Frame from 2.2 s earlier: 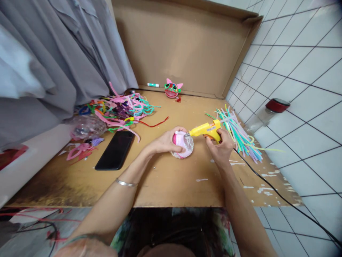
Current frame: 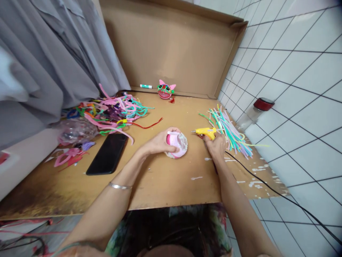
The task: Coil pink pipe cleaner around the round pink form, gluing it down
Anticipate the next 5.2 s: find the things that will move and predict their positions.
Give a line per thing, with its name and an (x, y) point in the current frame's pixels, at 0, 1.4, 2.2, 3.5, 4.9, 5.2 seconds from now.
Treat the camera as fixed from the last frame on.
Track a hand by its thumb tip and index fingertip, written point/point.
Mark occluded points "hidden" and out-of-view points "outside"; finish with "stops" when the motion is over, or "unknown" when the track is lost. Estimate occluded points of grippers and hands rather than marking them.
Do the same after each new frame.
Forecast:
left hand: (178, 151)/(179, 135) (177, 149)/(180, 135) (178, 150)/(179, 134) (180, 150)/(179, 134) (178, 137)/(179, 134) (179, 138)/(179, 135)
right hand: (206, 135)/(210, 137) (183, 132)/(180, 135) (186, 145)/(181, 145) (185, 148)/(180, 148) (183, 149)/(177, 149) (183, 148)/(177, 150)

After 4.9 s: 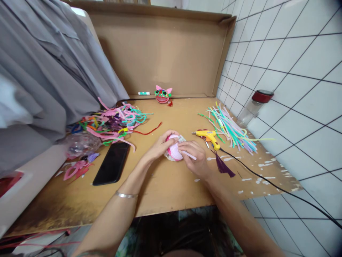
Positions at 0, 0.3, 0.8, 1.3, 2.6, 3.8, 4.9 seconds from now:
right hand: (183, 151)/(177, 152) (182, 151)/(177, 153) (180, 152)/(177, 152) (182, 150)/(178, 143) (181, 148)/(175, 139) (184, 143)/(180, 137) (184, 145)/(178, 138)

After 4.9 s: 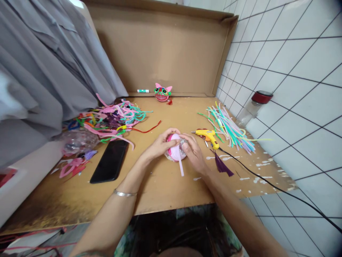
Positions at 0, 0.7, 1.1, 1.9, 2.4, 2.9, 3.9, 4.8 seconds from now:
yellow hot glue gun: (209, 135) (209, 135) (209, 135) (209, 135) (209, 135) (209, 135) (206, 134) (199, 125)
round form wrapped in pink pipe cleaner: (176, 148) (174, 146) (175, 146) (178, 143) (180, 144) (179, 142) (176, 140) (173, 141)
left hand: (180, 142)/(179, 136) (178, 141)/(177, 139) (178, 138)/(178, 138) (185, 155)/(183, 134) (186, 160)/(184, 136) (181, 152)/(180, 134) (181, 151)/(177, 130) (176, 149)/(175, 132)
right hand: (184, 144)/(178, 137) (180, 153)/(174, 152) (181, 150)/(176, 151) (185, 145)/(182, 145) (186, 143)/(183, 142) (187, 145)/(186, 135) (203, 137)/(214, 138) (198, 132)/(204, 127)

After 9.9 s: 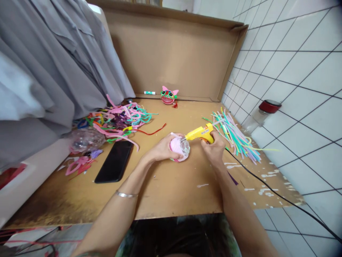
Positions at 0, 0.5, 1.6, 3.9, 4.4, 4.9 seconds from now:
yellow hot glue gun: (202, 133) (201, 134) (212, 139) stops
right hand: (203, 139)/(206, 137) (204, 140)/(206, 136) (209, 141)/(216, 142) unknown

